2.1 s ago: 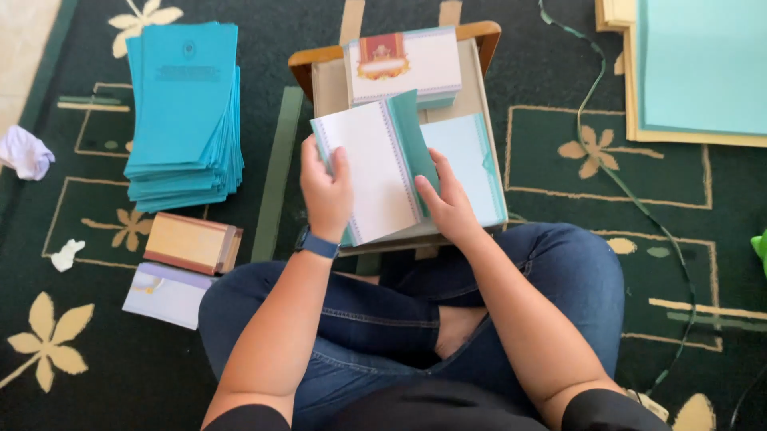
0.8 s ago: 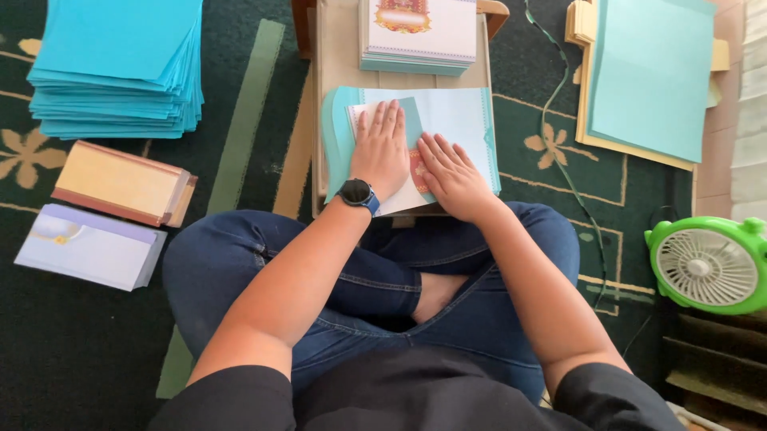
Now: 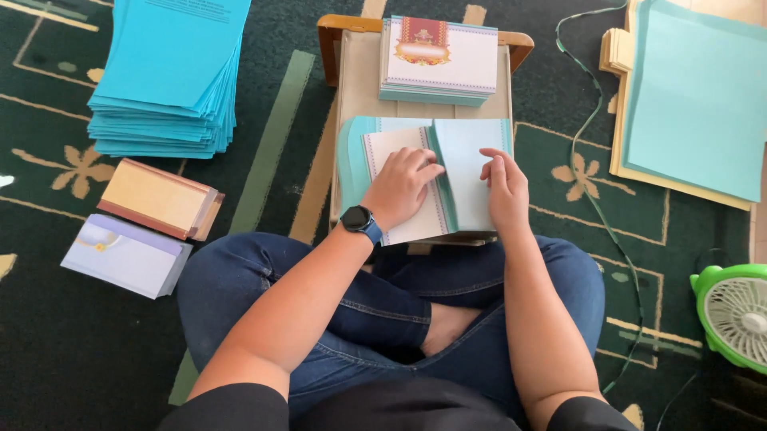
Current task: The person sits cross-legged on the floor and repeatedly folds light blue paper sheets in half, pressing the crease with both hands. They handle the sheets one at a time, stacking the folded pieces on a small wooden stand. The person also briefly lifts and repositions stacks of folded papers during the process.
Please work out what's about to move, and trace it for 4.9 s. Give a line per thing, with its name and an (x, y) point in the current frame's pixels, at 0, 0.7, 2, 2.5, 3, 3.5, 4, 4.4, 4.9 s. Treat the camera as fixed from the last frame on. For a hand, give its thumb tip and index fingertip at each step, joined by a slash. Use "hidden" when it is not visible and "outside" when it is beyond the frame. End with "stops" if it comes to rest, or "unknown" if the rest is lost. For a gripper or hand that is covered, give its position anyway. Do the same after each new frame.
white and teal invitation card: (410, 182) (414, 177) (407, 185) (403, 179) (430, 189) (470, 105) (448, 56) hidden hidden
stack of folded invitation cards with red crest: (440, 59) (440, 59) (440, 59) (440, 59) (440, 59) (440, 59) (446, 62) (456, 53) (439, 142)
left hand: (423, 180)/(434, 179) (434, 173)/(432, 180) (408, 178)/(409, 148) (405, 228)/(412, 195) (407, 202)/(434, 189) (373, 126)/(368, 105) (417, 57)/(383, 60) (422, 62)/(407, 41) (410, 158)/(385, 116)
right hand: (500, 159)/(482, 150) (464, 175)/(436, 186) (435, 217)/(436, 183) (419, 184)/(417, 149) (504, 201)/(515, 172) (519, 117)/(520, 106) (488, 66)/(490, 66) (482, 61)/(481, 50) (458, 175)/(483, 141)

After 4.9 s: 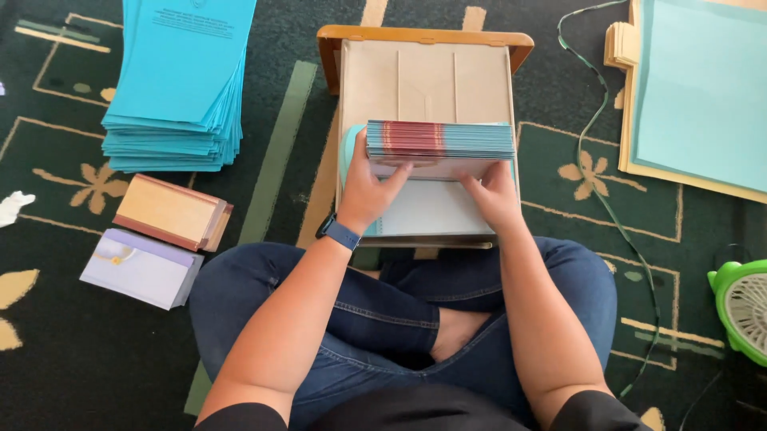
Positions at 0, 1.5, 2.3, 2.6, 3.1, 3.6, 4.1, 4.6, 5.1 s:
stack of folded invitation cards with red crest: (440, 145) (444, 147) (450, 150) (446, 148) (446, 152) (445, 150) (446, 147) (452, 143) (457, 145)
left hand: (411, 163)/(385, 122) (416, 163)/(395, 129) (423, 166)/(402, 131) (415, 160)/(397, 132) (410, 163)/(394, 138) (410, 162)/(394, 138) (406, 159)/(396, 135) (414, 156)/(399, 135) (403, 154)/(393, 130)
right hand: (461, 177)/(485, 142) (465, 163)/(484, 136) (468, 166)/(490, 148) (465, 166)/(486, 152) (463, 167)/(480, 150) (466, 164)/(474, 152) (469, 163)/(471, 150) (467, 158)/(475, 149) (478, 152)/(479, 152)

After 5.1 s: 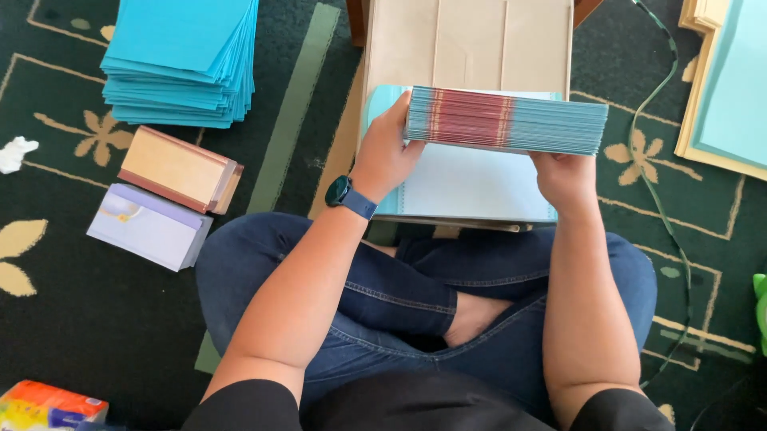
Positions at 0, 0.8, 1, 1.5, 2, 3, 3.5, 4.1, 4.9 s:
stack of folded invitation cards with red crest: (505, 121) (496, 117) (495, 117) (499, 114) (513, 80) (482, 17) stops
stack of unfolded light blue sheets: (461, 171) (461, 171) (461, 171) (461, 171) (461, 171) (461, 171) (479, 171) (498, 164) (501, 170)
left hand: (439, 128)/(430, 99) (436, 103)/(435, 93) (438, 100)/(418, 58) (445, 130)/(431, 105) (454, 81)/(444, 65) (405, 95)/(379, 73) (397, 139)/(360, 130) (405, 166)/(377, 173) (411, 154)/(380, 145)
right hand: (527, 130)/(528, 130) (577, 115)/(556, 129) (566, 126)/(556, 110) (529, 147)/(551, 108) (551, 96)/(555, 72) (592, 127)/(594, 134) (551, 170)/(565, 166) (531, 174)/(550, 178) (532, 177)/(556, 170)

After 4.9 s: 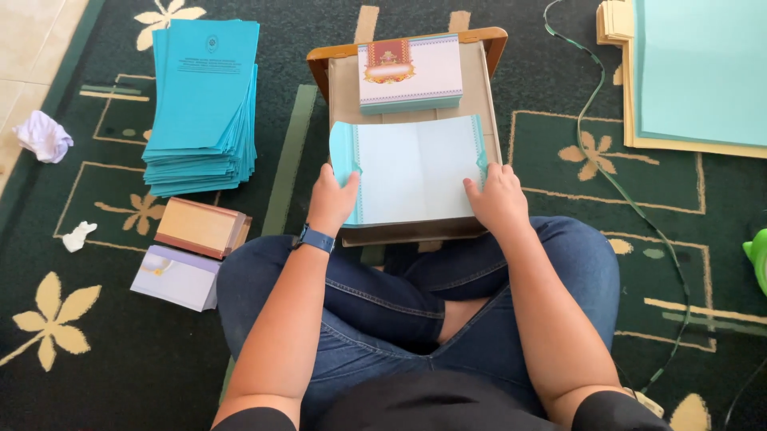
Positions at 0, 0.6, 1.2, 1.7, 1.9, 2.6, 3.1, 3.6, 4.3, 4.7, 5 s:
stack of unfolded light blue sheets: (411, 170) (434, 148) (410, 153) (414, 172) (406, 169) (375, 167) stops
white and teal invitation card: hidden hidden hidden (420, 173) (417, 174) (407, 166) (394, 173) (397, 168) (394, 172) (388, 173) (387, 177)
left hand: (359, 177)/(339, 176) (367, 172)/(353, 157) (360, 163)/(346, 156) (396, 168)/(385, 141) (438, 188)/(433, 165) (385, 156)/(411, 153) (378, 157)/(359, 126) (378, 145)/(385, 150) (375, 153)/(380, 154) (382, 162)/(380, 157) (396, 167)/(394, 129)
right hand: (466, 181)/(490, 173) (499, 151)/(507, 140) (483, 160)/(490, 153) (474, 169)/(487, 167) (474, 169)/(489, 160) (422, 204)/(417, 180) (421, 213)/(428, 191) (419, 209)/(427, 190) (381, 220)/(387, 195) (413, 204)/(410, 183) (426, 211)/(415, 188)

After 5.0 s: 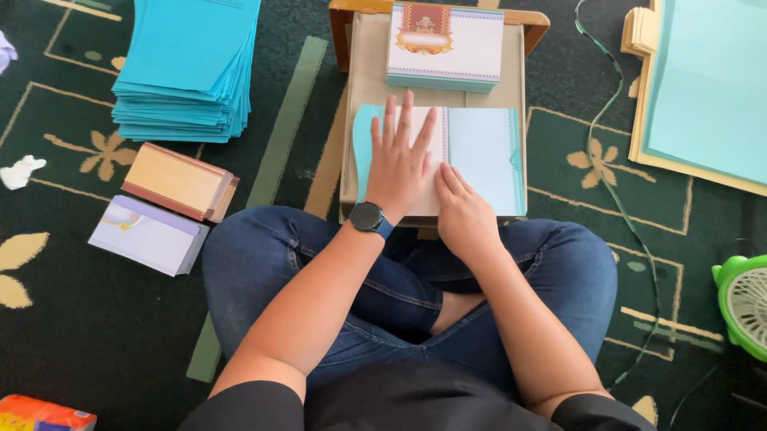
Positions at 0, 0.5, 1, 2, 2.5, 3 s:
white and teal invitation card: (413, 159) (413, 163) (416, 162) (415, 154) (422, 118) (416, 149)
left hand: (427, 150)/(436, 109) (422, 160)/(424, 132) (419, 161)/(417, 131) (430, 165)/(477, 133) (389, 123)/(382, 111) (388, 155)/(371, 107)
right hand: (448, 201)/(439, 176) (430, 149)/(436, 117) (432, 157)/(441, 125) (450, 189)/(452, 176) (532, 145)/(501, 137) (464, 169)/(466, 160)

